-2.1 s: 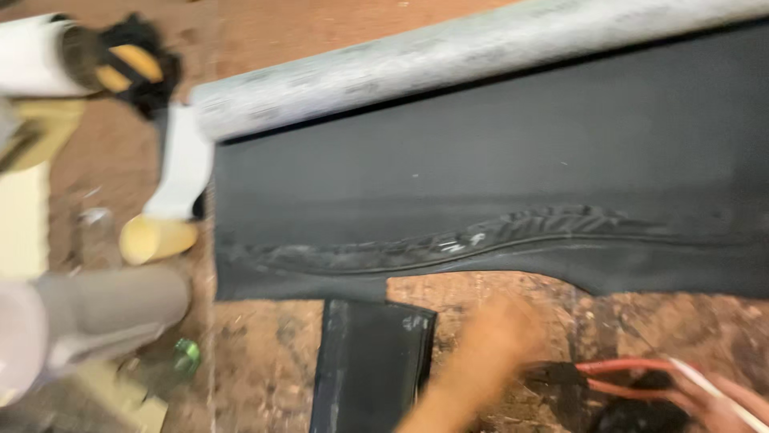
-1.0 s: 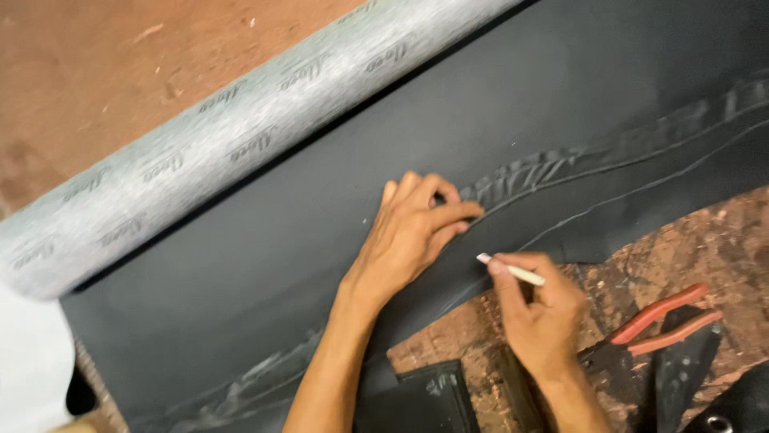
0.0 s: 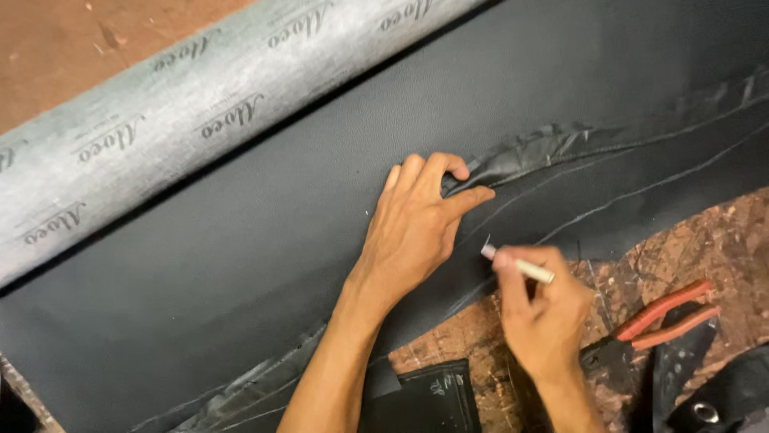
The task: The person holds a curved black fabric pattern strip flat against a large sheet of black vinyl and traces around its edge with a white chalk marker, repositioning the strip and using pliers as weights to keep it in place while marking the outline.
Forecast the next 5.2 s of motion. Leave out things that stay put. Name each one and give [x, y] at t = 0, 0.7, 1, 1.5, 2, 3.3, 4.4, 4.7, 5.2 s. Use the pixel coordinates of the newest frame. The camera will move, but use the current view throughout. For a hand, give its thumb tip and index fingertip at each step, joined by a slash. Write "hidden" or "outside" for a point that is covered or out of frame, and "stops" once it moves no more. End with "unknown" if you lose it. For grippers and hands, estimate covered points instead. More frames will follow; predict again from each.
white chalk marker: [519, 265] [558, 288] [507, 301] [486, 284] [478, 307] [624, 409] outside outside outside
curved black fabric pattern strip: [499, 166] [492, 170] [476, 184] [473, 187] [474, 186] [517, 153] [636, 206] [685, 232] outside
left hand: [451, 214]/[489, 190] [444, 186]/[470, 156] [420, 223]/[436, 196] [426, 247]/[447, 214] [425, 247]/[447, 212] [424, 237]/[415, 218] [546, 302]/[514, 275] [622, 315]/[559, 266] outside
right hand: [501, 254]/[505, 251] [535, 278]/[540, 274] [488, 294]/[495, 282] [467, 278]/[475, 272] [463, 295]/[469, 288] [603, 396]/[609, 392] outside outside outside

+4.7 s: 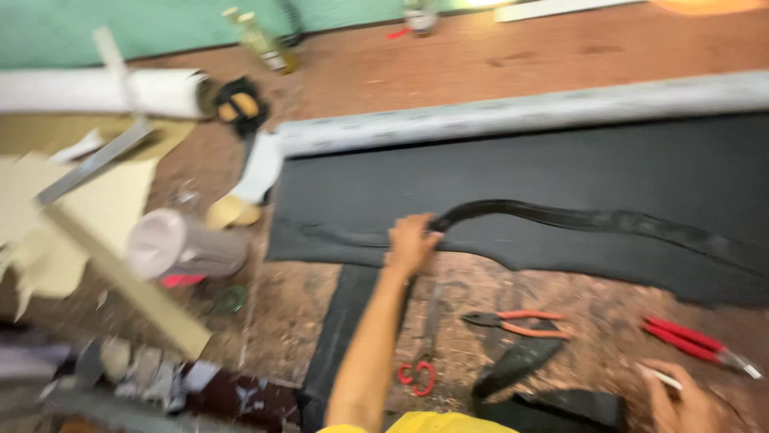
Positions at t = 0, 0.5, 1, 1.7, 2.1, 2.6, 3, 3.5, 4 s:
white chalk marker: [660, 376] [636, 359] [631, 358] [631, 371] [620, 377] [605, 383] [619, 410] [619, 403] [503, 311]
curved black fabric pattern strip: [481, 208] [464, 238] [259, 414] outside outside hidden hidden hidden hidden
left hand: [449, 222]/[438, 200] [393, 276]/[387, 261] outside outside outside unknown
right hand: [633, 347]/[638, 339] [614, 337]/[614, 326] [616, 352]/[618, 342] [608, 359]/[612, 353] [593, 351]/[600, 348] [590, 371]/[593, 362] [607, 400]/[608, 385] [603, 391]/[604, 377] [486, 313]/[485, 305]

